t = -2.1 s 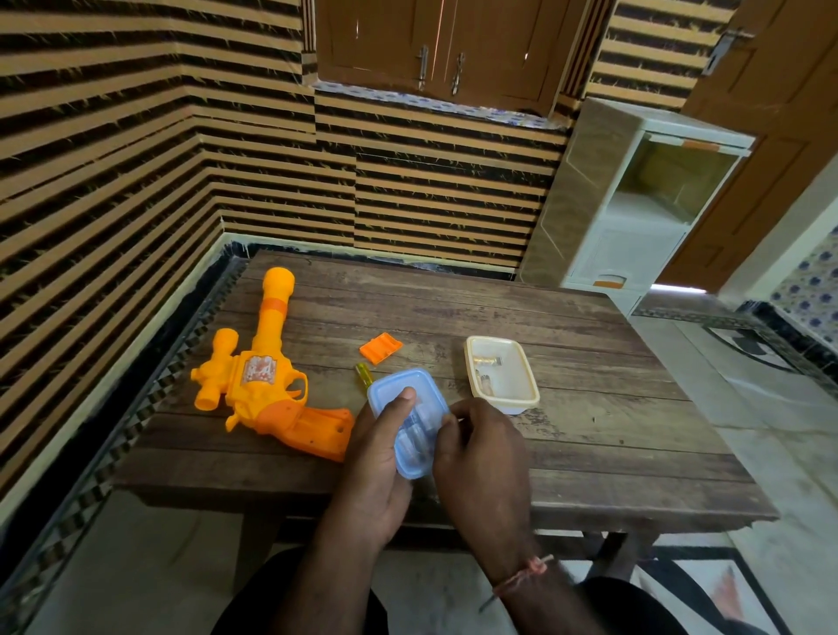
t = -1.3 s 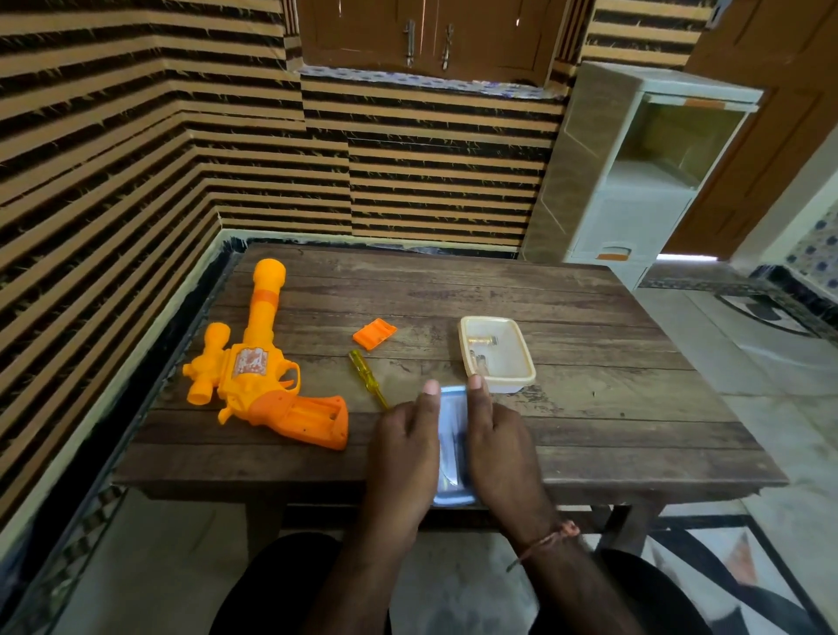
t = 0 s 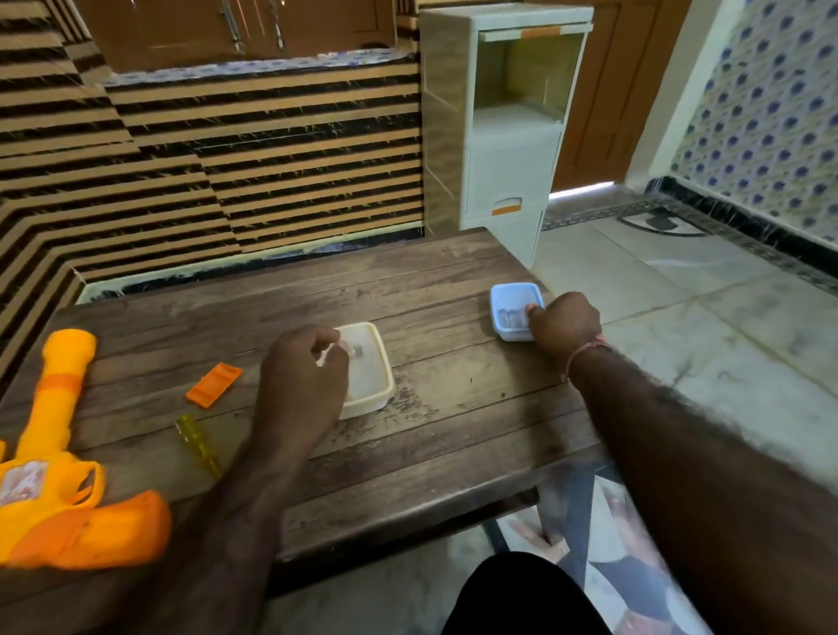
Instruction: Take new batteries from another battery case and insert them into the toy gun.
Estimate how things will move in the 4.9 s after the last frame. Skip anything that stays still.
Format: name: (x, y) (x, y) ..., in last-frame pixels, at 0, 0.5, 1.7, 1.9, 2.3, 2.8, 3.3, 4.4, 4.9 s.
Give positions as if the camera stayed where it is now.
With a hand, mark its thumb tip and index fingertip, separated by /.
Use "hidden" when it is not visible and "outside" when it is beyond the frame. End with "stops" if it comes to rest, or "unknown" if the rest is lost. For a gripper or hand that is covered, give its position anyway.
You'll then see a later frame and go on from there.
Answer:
white plastic battery case: (359, 373) (345, 382) (158, 568) (150, 571) (196, 537) (195, 521) (195, 510) (194, 508) (137, 532)
translucent yellowish lid: (359, 364) (345, 371) (188, 543) (183, 539) (150, 519) (291, 381) (328, 381) (309, 366) (309, 366)
AA battery: hidden hidden hidden hidden hidden (256, 525) (260, 506) hidden hidden
AA battery: hidden hidden hidden hidden hidden (235, 529) (240, 511) hidden hidden
left hand: (338, 339)/(338, 329) (311, 389)/(337, 378) (155, 523)/(204, 521) (155, 514)/(222, 504) (177, 485)/(240, 470) (168, 481)/(210, 464) (153, 475)/(224, 430) (185, 481)/(252, 451) (150, 491)/(209, 474)
right hand: (530, 302)/(551, 314) (364, 385)/(382, 387) outside/(173, 556) outside/(161, 544) (141, 551)/(200, 506) (358, 345)/(319, 381) (358, 399)/(350, 382) (211, 530)/(211, 502) (140, 611)/(183, 595)

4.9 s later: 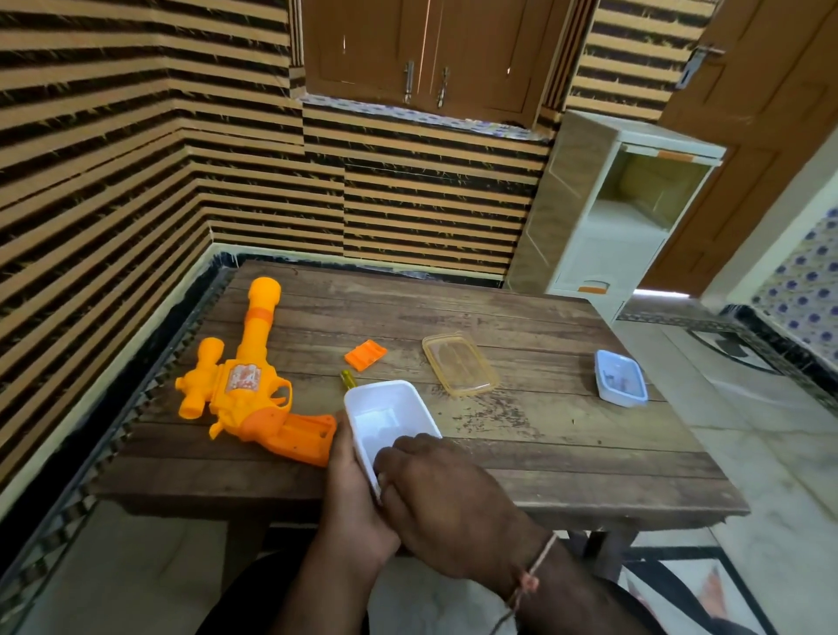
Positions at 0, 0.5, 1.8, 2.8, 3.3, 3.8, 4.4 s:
white plastic battery case: (390, 429) (406, 429) (542, 354) stops
orange toy gun: (245, 380) (245, 380) (245, 380) (235, 379) (277, 376) (293, 377) (328, 381)
AA battery: hidden hidden hidden hidden hidden (435, 442) (407, 445)
left hand: (359, 412)/(406, 414) (402, 448)/(416, 445) (357, 398)/(399, 396) (204, 390)/(245, 383) (271, 375)/(300, 369) (288, 382)/(312, 366) (317, 388)/(345, 377)
right hand: (378, 483)/(389, 488) (351, 506)/(421, 491) (553, 385)/(560, 363) (283, 480)/(312, 437) (430, 410)/(423, 435) (451, 454)/(426, 409) (402, 436)/(414, 415)

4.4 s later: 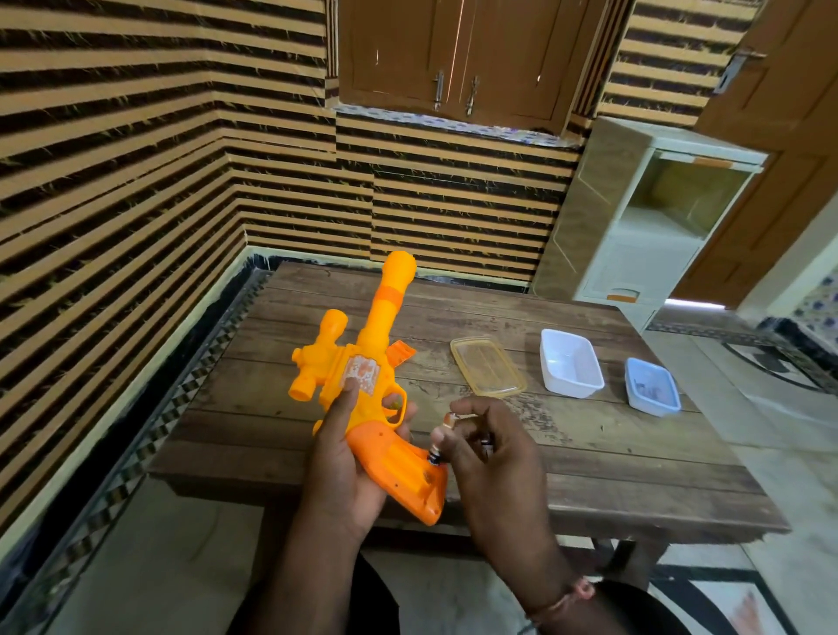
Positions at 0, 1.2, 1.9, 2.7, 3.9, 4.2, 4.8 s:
orange toy gun: (363, 377) (374, 383) (358, 382) (377, 387) (386, 386) (375, 387) (379, 389)
AA battery: (441, 439) (409, 466) (409, 465) hidden (428, 470) (421, 465) (418, 464)
AA battery: hidden hidden (484, 471) hidden (404, 469) stops
AA battery: hidden hidden (497, 475) hidden hidden (453, 431) (419, 470)
left hand: (356, 382)/(379, 374) (370, 383)/(406, 398) (356, 383)/(380, 381) (376, 387)/(415, 412) (383, 382)/(423, 389) (371, 383)/(412, 398) (376, 382)/(420, 408)
right hand: (435, 431)/(449, 411) (421, 459)/(405, 463) (473, 430)/(468, 414) (377, 491)/(397, 462) (417, 437)/(441, 428) (441, 455)/(445, 410) (419, 482)/(393, 455)

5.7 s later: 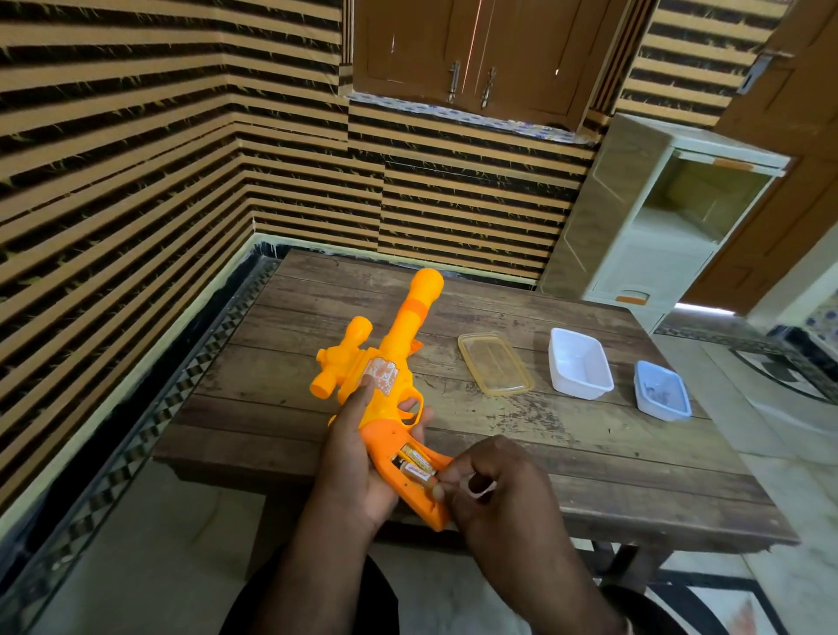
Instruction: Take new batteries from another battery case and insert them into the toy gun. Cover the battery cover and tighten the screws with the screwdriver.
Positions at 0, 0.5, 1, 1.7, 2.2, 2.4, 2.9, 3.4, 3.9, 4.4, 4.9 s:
orange toy gun: (380, 377) (376, 374) (278, 354) (303, 343) (308, 347) (314, 348) (321, 348) (318, 346) (313, 348) (317, 349) (325, 350)
orange battery cover: (415, 346) (415, 346) (415, 346) (411, 353) (409, 358) (385, 407) (373, 413) (366, 419) (362, 426) (360, 426) (377, 419)
AA battery: (418, 458) (415, 459) (351, 413) (370, 401) (372, 406) hidden hidden hidden hidden hidden hidden
AA battery: (412, 465) (410, 466) (349, 421) (368, 409) (370, 412) hidden hidden hidden hidden hidden hidden
AA battery: (414, 471) (405, 472) (346, 428) (365, 415) (368, 419) hidden hidden hidden hidden hidden hidden
left hand: (376, 374)/(404, 377) (373, 376)/(401, 378) (278, 356)/(297, 344) (306, 350)/(332, 339) (311, 354)/(333, 346) (319, 355)/(355, 359) (328, 355)/(362, 361) (324, 354)/(356, 351) (317, 356)/(352, 356) (318, 357)/(352, 354) (324, 360)/(354, 353)
right hand: (438, 489)/(445, 484) (418, 496)/(423, 460) (442, 434)/(443, 443) (386, 355)/(384, 338) (417, 357)/(427, 341) (365, 425)/(397, 401) (362, 435)/(384, 408) (360, 444)/(377, 417) (358, 450)/(373, 413) (357, 452)/(372, 420) (361, 444)/(377, 419)

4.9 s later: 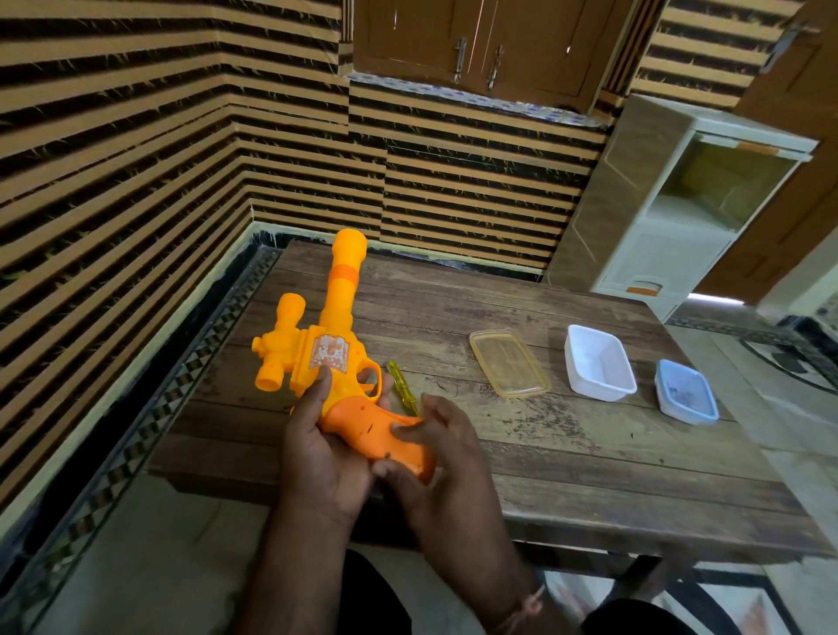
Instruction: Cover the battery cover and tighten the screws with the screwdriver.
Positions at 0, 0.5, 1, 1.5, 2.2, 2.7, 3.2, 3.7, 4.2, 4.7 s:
orange toy gun: (331, 355) (340, 354) (355, 354) (351, 355) (346, 355) stops
orange battery cover: (393, 440) (408, 434) stops
left hand: (331, 367)/(362, 357) (338, 368)/(365, 350) (347, 366)/(375, 341) (349, 366)/(370, 342) (340, 367)/(365, 343) (341, 367)/(367, 345) stops
right hand: (373, 462)/(390, 432) (395, 463)/(412, 405) (650, 442)/(644, 430) (639, 437)/(628, 438) (647, 438)/(638, 435) (647, 437)/(643, 439) (645, 438)/(639, 441) (640, 436)/(632, 436) (642, 434)/(633, 429) (635, 433)/(631, 425)

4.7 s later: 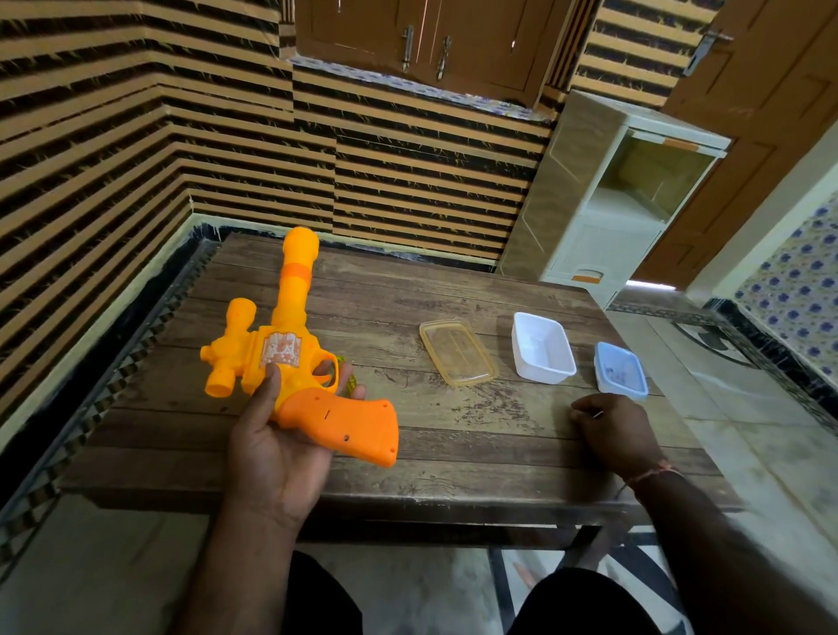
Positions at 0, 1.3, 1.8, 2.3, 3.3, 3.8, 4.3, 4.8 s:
orange toy gun: (281, 352) (286, 352) (284, 353) (255, 353) stops
orange battery cover: (356, 428) (346, 421) (347, 422) (336, 421) (331, 434) stops
yellow-handled screwdriver: (351, 384) (351, 384) (351, 384) (351, 384) (399, 387) (378, 404) (384, 398) (366, 402)
left hand: (280, 365)/(305, 344) (287, 360)/(319, 351) (284, 363)/(318, 360) (256, 364)/(280, 345) (259, 367)/(281, 351) (257, 366)/(281, 351) (260, 369)/(280, 353) (264, 368)/(284, 352)
right hand: (575, 412)/(572, 405) (359, 432)/(356, 439) (349, 455)/(353, 449) (397, 397)/(388, 392) (363, 405)/(374, 390) (342, 425)/(349, 410) (346, 417)/(355, 403) (335, 422)/(344, 393)

